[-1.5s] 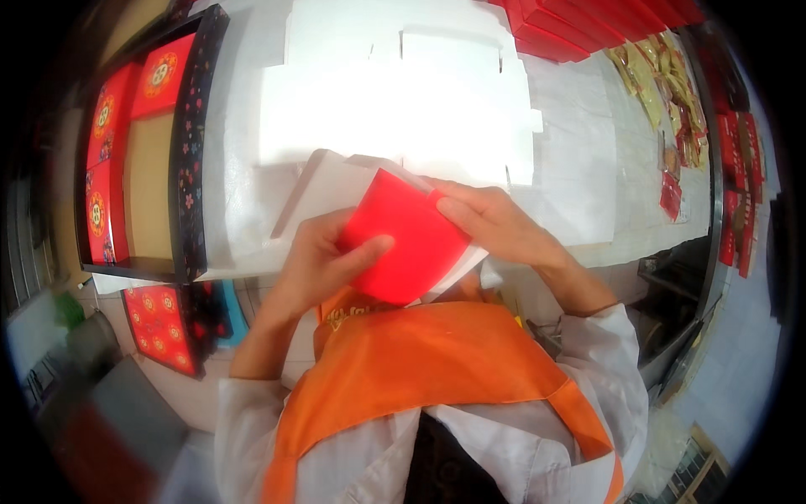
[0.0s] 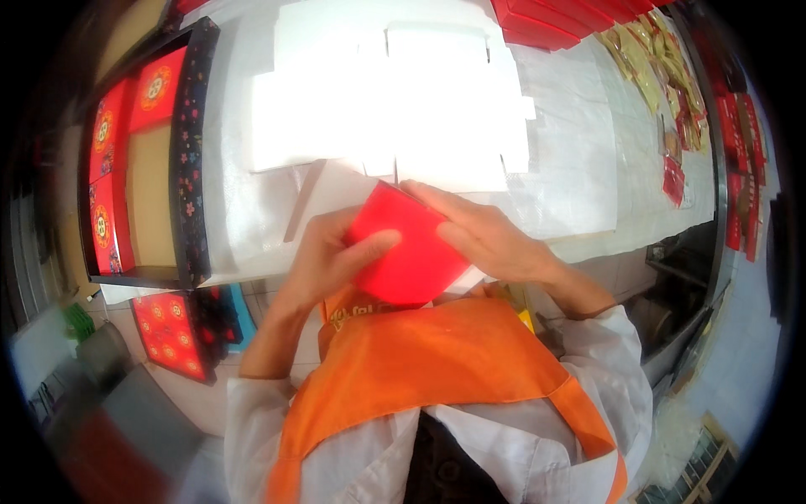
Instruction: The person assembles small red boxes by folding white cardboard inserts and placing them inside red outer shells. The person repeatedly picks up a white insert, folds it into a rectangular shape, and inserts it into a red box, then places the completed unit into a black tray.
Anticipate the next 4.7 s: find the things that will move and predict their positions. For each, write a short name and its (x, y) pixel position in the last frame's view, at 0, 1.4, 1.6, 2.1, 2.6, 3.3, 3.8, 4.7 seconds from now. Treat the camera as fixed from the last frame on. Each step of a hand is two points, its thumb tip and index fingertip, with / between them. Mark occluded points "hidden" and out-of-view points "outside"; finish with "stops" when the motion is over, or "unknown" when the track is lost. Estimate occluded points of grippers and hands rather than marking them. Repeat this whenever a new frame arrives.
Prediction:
small red square box: (405, 246) (389, 205) (408, 241) (403, 270) (404, 268) (403, 267) (402, 266) (394, 267)
left hand: (391, 235)/(392, 225) (348, 220)/(289, 159) (364, 251)/(321, 190) (354, 252)/(324, 236) (378, 257)/(362, 241) (370, 254)/(362, 248) (348, 253)/(343, 256) (330, 239)/(331, 249)
right hand: (445, 223)/(413, 192) (432, 227)/(452, 141) (467, 207)/(454, 163) (458, 218)/(451, 214) (448, 230)/(436, 217) (437, 237)/(423, 234) (453, 235)/(424, 208) (442, 272)/(432, 221)

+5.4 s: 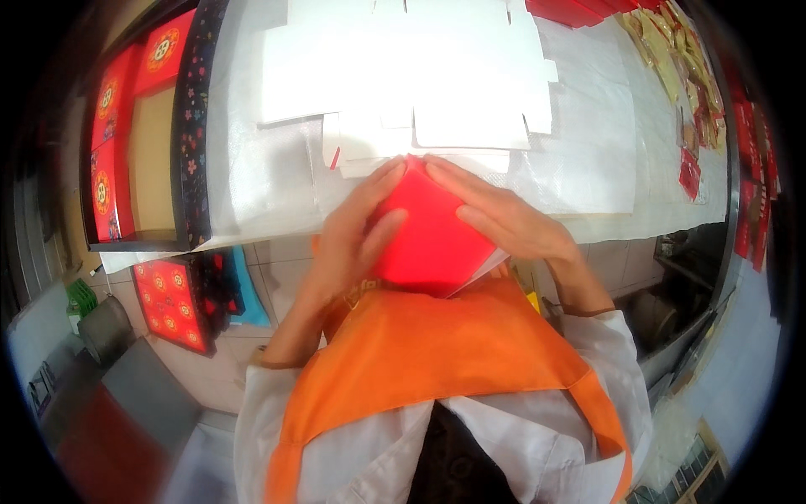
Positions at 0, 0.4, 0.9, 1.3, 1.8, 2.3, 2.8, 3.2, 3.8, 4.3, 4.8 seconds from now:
small red square box: (426, 233) (428, 230) (422, 230) (390, 120) (381, 103) (400, 99) (411, 147) (406, 140) (421, 245) (412, 254) (414, 247)
red snack packet: (690, 171) (690, 171) (690, 171) (690, 171) (684, 179) (580, 80) (407, 45) hidden hidden hidden hidden
left hand: (399, 214)/(402, 172) (384, 211)/(383, 173) (372, 218)/(362, 172) (305, 90)/(285, 66) (317, 81)/(296, 69) (333, 95)/(297, 86) (372, 178)/(342, 151) (370, 179)/(341, 151) (384, 270)/(362, 210) (358, 219)/(352, 216) (373, 210)/(363, 196)
right hand: (463, 210)/(432, 170) (474, 207)/(445, 188) (473, 226)/(444, 198) (613, 107)/(605, 84) (677, 179)/(685, 174) (543, 121)/(550, 47) (427, 83)/(397, 44) (467, 87)/(437, 59) (476, 200)/(463, 181) (466, 195)/(468, 189) (458, 190)/(456, 181)

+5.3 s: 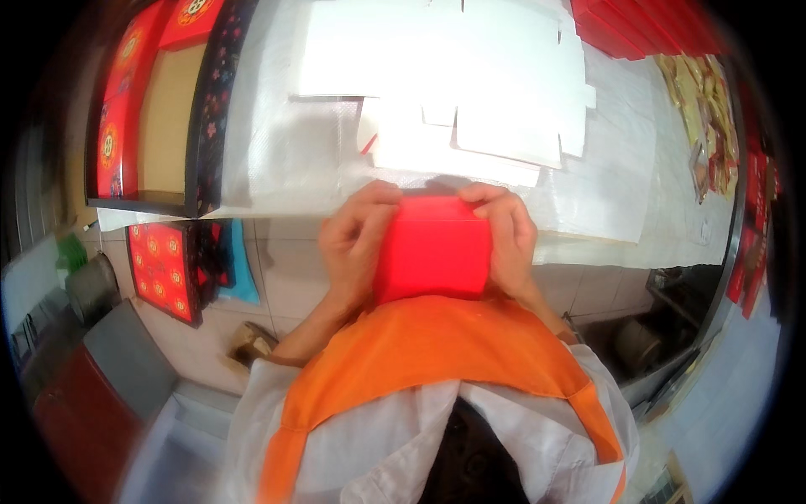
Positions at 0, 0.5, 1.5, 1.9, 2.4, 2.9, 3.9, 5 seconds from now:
small red square box: (433, 248) (433, 208) (191, 69) (185, 68) (181, 62) stops
small red square box: (447, 60) (447, 60) (447, 60) (447, 60) (448, 75) (452, 74) (468, 152) (436, 192)
left hand: (386, 213)/(392, 216) (359, 240)/(411, 177) (168, 89)/(159, 82) (170, 91)/(148, 84) (320, 74)/(288, 47) (302, 44)/(296, 38) (438, 188)/(453, 91) (421, 172)/(415, 166)
right hand: (486, 209)/(480, 214) (510, 124)/(503, 132) (547, 79)/(531, 71) (565, 83)/(552, 75) (569, 108)/(590, 89) (567, 111)/(589, 92) (562, 125)/(561, 92) (497, 163)/(469, 132)

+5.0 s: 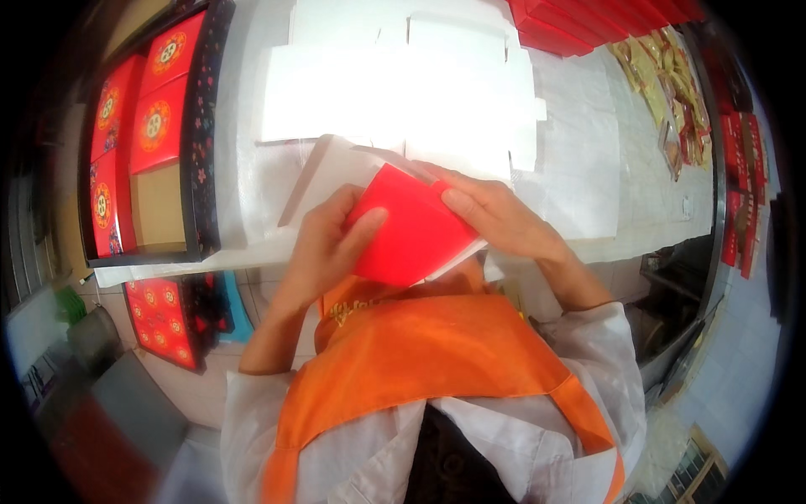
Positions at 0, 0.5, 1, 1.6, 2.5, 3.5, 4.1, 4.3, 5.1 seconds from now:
small red square box: (405, 224) (401, 227) (403, 236) (406, 240) (411, 245) (406, 272) (407, 264) (405, 263) (426, 251)
left hand: (381, 213)/(377, 207) (377, 213)/(376, 208) (393, 214)/(393, 203) (393, 213)/(395, 205) (391, 199)/(393, 197) (359, 252)/(340, 232) (374, 234)/(370, 222) (368, 234)/(366, 230) (391, 268)/(370, 240)
right hand: (449, 194)/(422, 168) (443, 196)/(411, 171) (427, 204)/(400, 178) (428, 221)/(399, 180) (450, 227)/(421, 198) (458, 220)/(450, 224) (446, 210)/(437, 205) (444, 213)/(436, 214) (449, 240)/(449, 185)

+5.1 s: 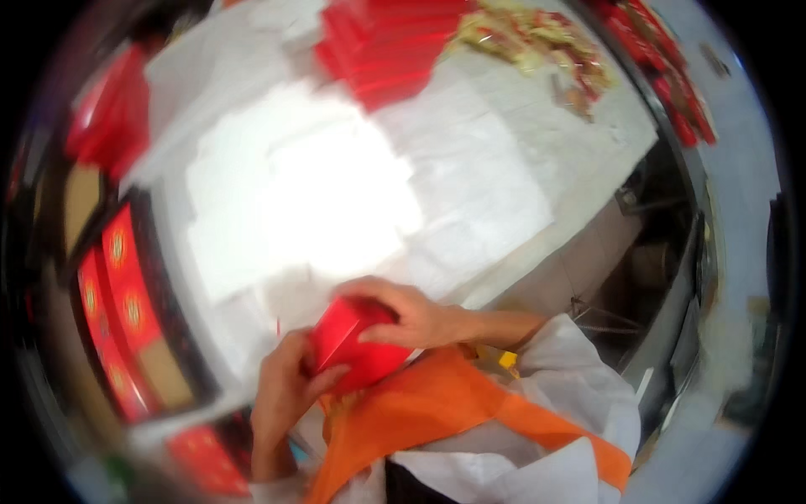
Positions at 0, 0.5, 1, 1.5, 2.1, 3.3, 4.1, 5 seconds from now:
small red square box: (359, 343) (292, 250) (292, 254) (306, 273) (310, 278) (373, 357) stops
yellow snack packet: hidden (508, 44) (548, 56) (366, 170) (339, 216) (340, 339) hidden hidden
left hand: (340, 366)/(314, 352) (256, 273)/(239, 256) (260, 274)/(233, 259) (278, 298)/(240, 281) (279, 308)/(241, 292) (312, 362)/(306, 365) (323, 358)/(315, 349) (311, 361)/(313, 352)
right hand: (368, 329)/(347, 287) (479, 52)/(495, 26) (531, 57)/(533, 44) (390, 174)/(397, 128) (353, 216)/(346, 206) (377, 315)/(370, 308) (373, 310)/(369, 310) (373, 305)/(368, 311)

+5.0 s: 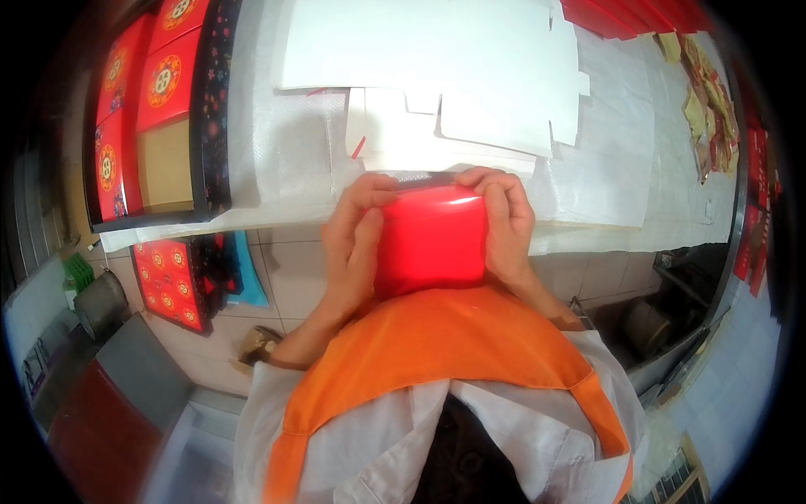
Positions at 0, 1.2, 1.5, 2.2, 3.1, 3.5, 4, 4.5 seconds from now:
small red square box: (431, 241) (265, 172) (131, 193) (163, 167) (202, 157) stops
black floral tray: (159, 103) (159, 103) (159, 103) (159, 103) (204, 93) (189, 82) (186, 70) (186, 70)
long red patterned box: (112, 166) (112, 166) (112, 166) (112, 166) (176, 146) (143, 148) (137, 136) (137, 136)
long red patterned box: (121, 68) (121, 68) (121, 68) (121, 68) (173, 35) (161, 32) (162, 11) (162, 11)
left hand: (380, 213)/(390, 203) (244, 276)/(245, 160) (157, 226)/(123, 179) (144, 137)/(135, 133) (157, 64)/(146, 69) (167, 57)/(149, 52) (326, 43)/(284, 19) (335, 50)/(300, 30)
right hand: (487, 188)/(477, 192) (433, 15)/(411, 3) (473, 26)/(461, 15) (464, 50)/(450, 45) (415, 30)/(398, 11) (421, 17)/outside (568, 80)/(573, 64) (577, 83)/(574, 69)

